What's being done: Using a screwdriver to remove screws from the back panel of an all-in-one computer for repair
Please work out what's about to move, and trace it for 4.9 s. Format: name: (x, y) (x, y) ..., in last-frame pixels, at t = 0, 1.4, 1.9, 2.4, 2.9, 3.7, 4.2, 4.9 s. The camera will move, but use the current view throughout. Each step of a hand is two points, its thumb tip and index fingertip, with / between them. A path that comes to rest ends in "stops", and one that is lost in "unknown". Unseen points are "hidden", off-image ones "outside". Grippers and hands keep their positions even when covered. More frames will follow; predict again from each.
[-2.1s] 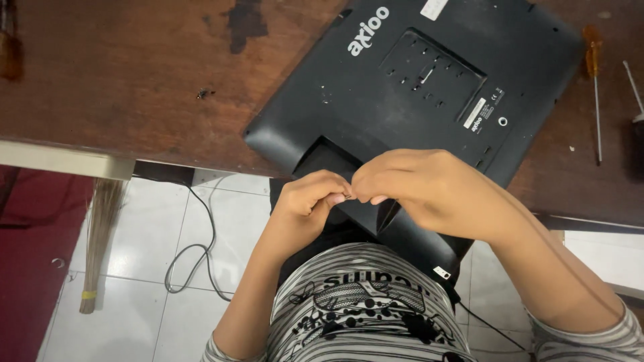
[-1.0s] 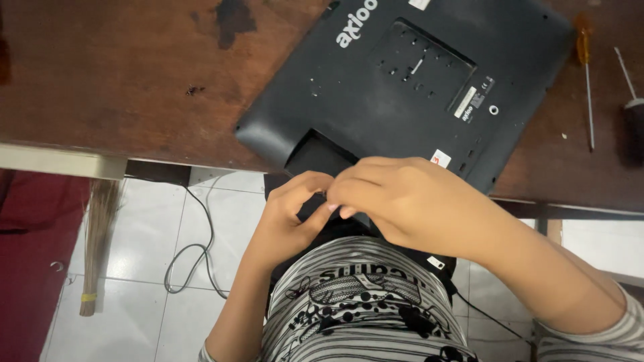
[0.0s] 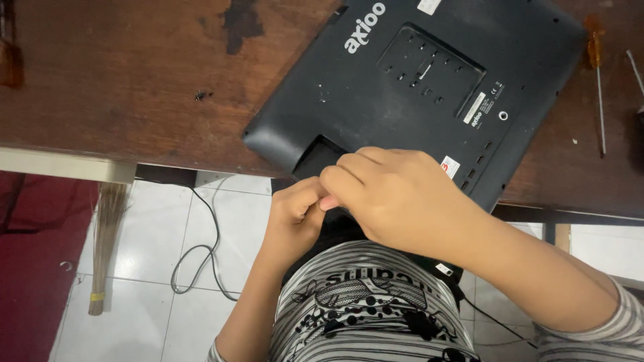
black Axioo all-in-one computer: (419, 97) (419, 97) (419, 97) (419, 97) (419, 97) (442, 94) (458, 95) (454, 87)
screwdriver with clear and red handle: hidden hidden (309, 90) (219, 63) (224, 61) (558, 156) (547, 171) (495, 173)
small black screw: hidden hidden hidden hidden (193, 82) (437, 135) (440, 156) (387, 177)
left hand: (329, 194)/(337, 205) (321, 211)/(353, 193) (317, 187)/(290, 144) (303, 191)/(269, 149) (306, 194)/(294, 154) (424, 224)/(444, 214) (461, 234)/(475, 211) (377, 189)/(370, 172)
right hand: (328, 188)/(351, 195) (330, 199)/(338, 198) (304, 77)/(318, 44) (220, 55)/(226, 41) (226, 57)/(228, 37) (597, 156)/(632, 159) (583, 173)/(611, 172) (529, 173)/(553, 166)

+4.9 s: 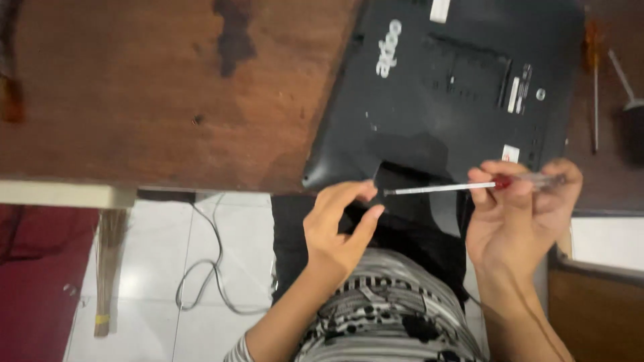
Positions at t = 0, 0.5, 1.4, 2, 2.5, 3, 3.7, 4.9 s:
screwdriver with clear and red handle: (491, 184) (473, 188) (456, 197) (459, 196) (372, 176) (322, 165) (317, 163) (311, 159)
small black screw: (386, 192) (376, 200) (352, 209) (350, 209) (320, 192) hidden hidden hidden
left hand: (378, 205)/(370, 189) (368, 201)/(374, 198) (341, 205)/(351, 203) (341, 207)/(349, 206) (319, 195)/(324, 188) (292, 200)/(309, 175) (298, 206)/(305, 174) (296, 182)/(303, 177)
right hand: (523, 184)/(546, 174) (498, 184)/(524, 177) (479, 193)/(521, 184) (478, 185)/(522, 181) (378, 176)/(397, 161) (321, 172)/(316, 163) (318, 163)/(317, 146) (297, 174)/(306, 178)

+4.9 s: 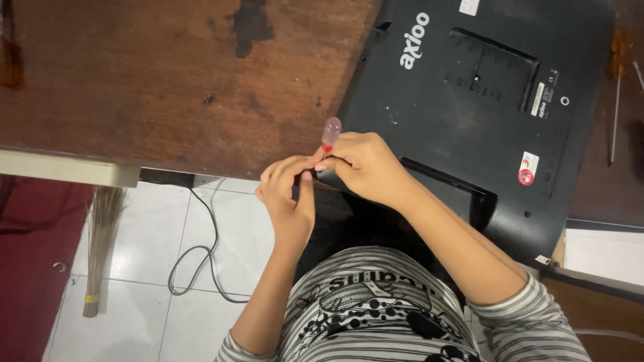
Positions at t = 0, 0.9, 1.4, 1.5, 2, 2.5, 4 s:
screwdriver with clear and red handle: (328, 148) (314, 139) (322, 144) (321, 140) (324, 149) stops
left hand: (309, 171)/(316, 166) (321, 166)/(320, 164) (320, 168)/(320, 164) (318, 166)/(319, 163) (319, 168)/(318, 164) (312, 168)/(316, 161) (308, 165)/(312, 160)

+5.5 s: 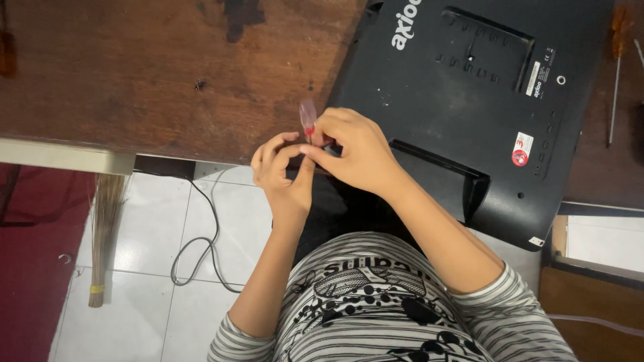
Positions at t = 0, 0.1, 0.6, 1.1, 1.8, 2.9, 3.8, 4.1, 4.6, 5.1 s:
screwdriver with clear and red handle: (309, 132) (313, 131) (322, 133) (306, 140) hidden hidden hidden (315, 144) hidden hidden
left hand: (312, 150)/(307, 151) (314, 149)/(309, 149) (314, 149)/(310, 143) (311, 147)/(305, 149) (294, 152)/(301, 143) (302, 157)/(308, 142) (315, 155)/(315, 152) (313, 152)/(320, 151) (299, 161)/(291, 139) (300, 165)/(297, 142)
right hand: (301, 148)/(319, 146) (300, 145)/(314, 143) (310, 142)/(320, 142) (307, 147)/(300, 143) (315, 123)/(334, 130) (325, 131)/(316, 129) (321, 135)/(320, 126) (349, 129)/(284, 118) (314, 142)/(305, 141) (335, 151)/(314, 142)

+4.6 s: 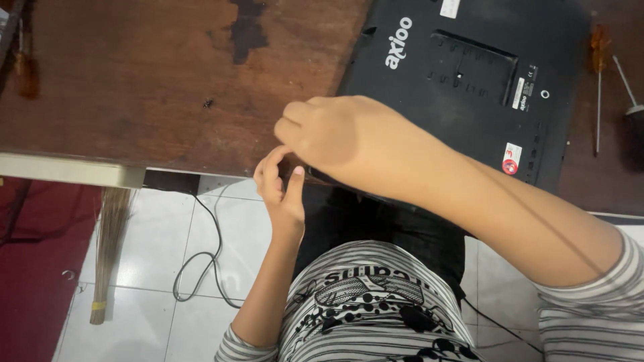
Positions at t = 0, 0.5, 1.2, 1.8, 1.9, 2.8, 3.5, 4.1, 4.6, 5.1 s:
left hand: (298, 170)/(290, 150) (299, 173)/(295, 153) (308, 166)/(306, 168) (310, 164)/(310, 166) (309, 164)/(311, 168) (307, 162)/(313, 161) (310, 168)/(308, 169) (311, 164)/(312, 161) stops
right hand: (310, 150)/(302, 150) (330, 159)/(310, 150) (309, 155)/(269, 137) (326, 146)/(313, 160) (321, 144)/(314, 161) (307, 141)/(312, 130) (312, 150)/(308, 149) (300, 143)/(336, 137) (335, 138)/(322, 150) (308, 131)/(336, 133)

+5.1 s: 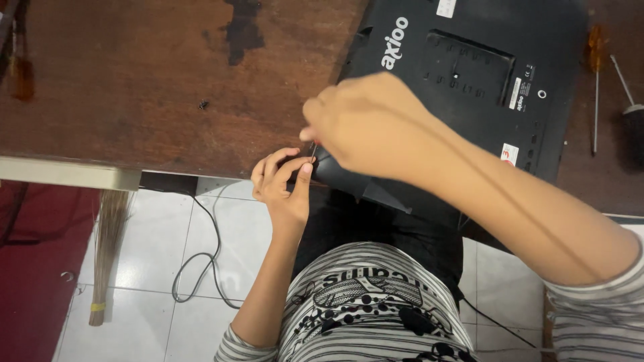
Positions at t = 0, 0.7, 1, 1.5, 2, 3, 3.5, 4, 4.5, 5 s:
screwdriver with clear and red handle: (315, 146) (311, 145) (309, 145) hidden hidden (347, 134) (456, 198) (454, 201) (450, 199) (628, 245)
left hand: (306, 162)/(312, 161) (292, 172)/(295, 160) (296, 180)/(300, 157) (310, 169)/(310, 164) (310, 169)/(308, 171) (294, 176)/(302, 159) (298, 176)/(305, 158) stops
right hand: (304, 131)/(333, 132) (300, 148)/(298, 146) (285, 123)/(335, 118) (287, 146)/(304, 141) (314, 153)/(286, 147) (355, 140)/(338, 131) (485, 197)/(474, 184) (495, 209)/(451, 198) (429, 201)/(453, 203) outside

